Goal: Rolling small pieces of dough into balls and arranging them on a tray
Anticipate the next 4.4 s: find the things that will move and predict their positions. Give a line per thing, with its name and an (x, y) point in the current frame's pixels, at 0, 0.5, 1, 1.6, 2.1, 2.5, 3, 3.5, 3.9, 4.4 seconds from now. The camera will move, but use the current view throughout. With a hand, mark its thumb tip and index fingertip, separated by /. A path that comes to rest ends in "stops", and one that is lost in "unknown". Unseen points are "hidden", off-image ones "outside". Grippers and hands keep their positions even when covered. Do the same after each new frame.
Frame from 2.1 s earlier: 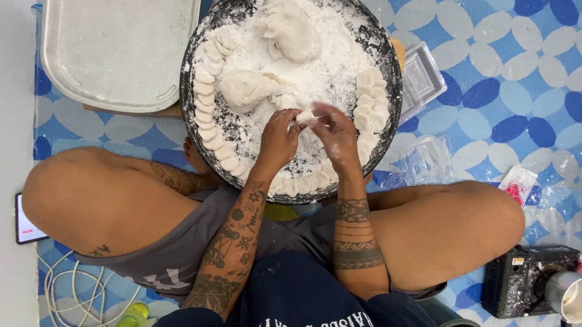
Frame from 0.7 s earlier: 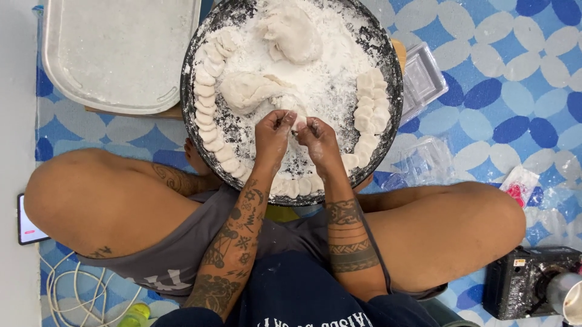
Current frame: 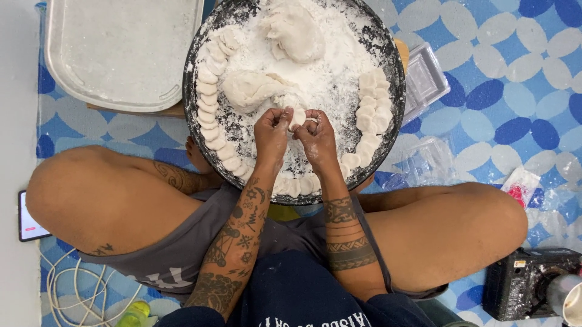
small white dough piece: (297, 118) (300, 112) (309, 120) (303, 113) (300, 116) (297, 112) (308, 113) (312, 119) (291, 132) (287, 130)
left hand: (291, 107)/(292, 115) (293, 107)/(310, 123) (312, 124)/(311, 120) (304, 115)/(301, 110) (301, 118)/(299, 111) (298, 111)/(297, 107) (307, 124)/(307, 107) (271, 109)/(269, 92) (254, 101)/(251, 94) (254, 105)/(251, 96)
right hand: (295, 127)/(302, 115) (320, 111)/(313, 109) (316, 112)/(314, 116) (308, 116)/(311, 103) (307, 116)/(304, 111) (298, 122)/(316, 101) (317, 117)/(318, 106) (308, 121)/(318, 112) (287, 143)/(281, 136) (285, 137)/(292, 132)

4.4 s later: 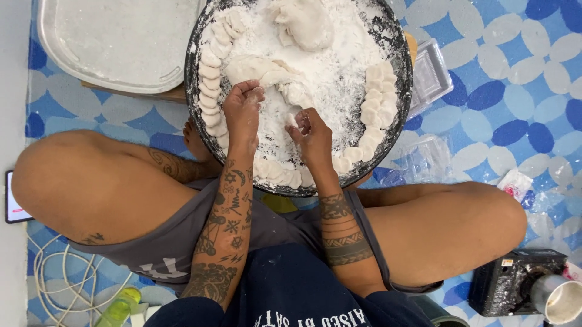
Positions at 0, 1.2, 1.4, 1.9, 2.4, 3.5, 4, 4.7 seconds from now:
small white dough piece: (292, 121) (301, 129) (305, 120) (311, 112) (312, 110) (311, 113) (302, 116) (309, 105)
left hand: (259, 93)/(257, 84) (275, 97)/(275, 89) (296, 109)/(294, 101) (309, 117)/(307, 102) (302, 106)/(306, 99) (308, 110)/(311, 103) (301, 103)/(302, 102) (309, 112)/(302, 92)
right hand: (289, 128)/(297, 122) (302, 133)/(307, 125) (303, 126)/(309, 121) (320, 110)/(319, 104) (313, 113)/(316, 106) (318, 107)/(316, 100) (306, 110)/(306, 110) (314, 109)/(316, 106)

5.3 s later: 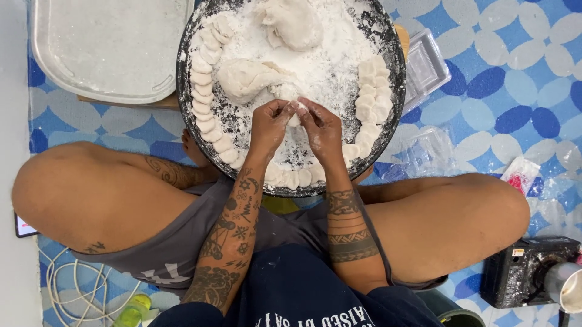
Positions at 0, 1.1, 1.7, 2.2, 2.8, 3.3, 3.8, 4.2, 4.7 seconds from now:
small white dough piece: (296, 111) (324, 116) (359, 121) stops
small white dough piece: hidden hidden hidden hidden hidden (317, 127) (304, 102) (308, 121) (306, 139)
left hand: (297, 102)/(298, 106) (306, 117)/(300, 99) (288, 109)/(289, 95) (280, 113)/(278, 94) (292, 98)/(303, 98) (291, 102)/(304, 98) (290, 104)/(303, 96) (288, 101)/(302, 98) (296, 106)/(302, 93)
right hand: (298, 108)/(301, 97) (327, 117)/(333, 107) (365, 124)/(368, 119) (294, 106)/(309, 91) (306, 119)/(301, 113) (322, 128)/(316, 128) (306, 108)/(308, 101) (309, 125)/(307, 120) (300, 140)/(309, 120)

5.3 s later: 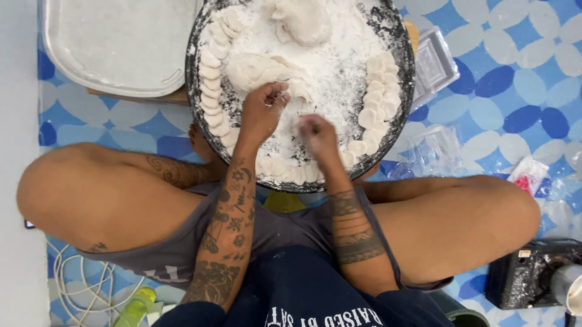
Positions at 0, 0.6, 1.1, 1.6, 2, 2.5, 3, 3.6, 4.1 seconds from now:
small white dough piece: (309, 128) (311, 106) (319, 99) (325, 110) (312, 101) (321, 110) (320, 104) (323, 103) (316, 109)
left hand: (288, 96)/(288, 86) (307, 114)/(306, 102) (315, 104)/(310, 97) (320, 113)/(322, 106) (306, 102)/(309, 99) (324, 116)/(319, 100) (313, 103)/(315, 104) (322, 110)/(311, 96) (312, 109)/(312, 99)
right hand: (300, 124)/(296, 120) (303, 110)/(309, 102) (324, 98)/(328, 90) (328, 112)/(333, 101) (313, 105)/(316, 95) (326, 106)/(319, 108) (330, 99)/(334, 99) (327, 102)/(324, 98) (319, 106)/(320, 99)

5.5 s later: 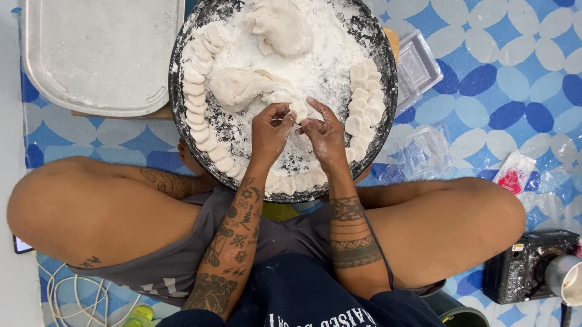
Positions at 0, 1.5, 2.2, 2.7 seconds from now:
right hand: (304, 122)/(309, 100) (305, 113)/(306, 104) (312, 113)/(301, 119) (309, 113)/(320, 105)

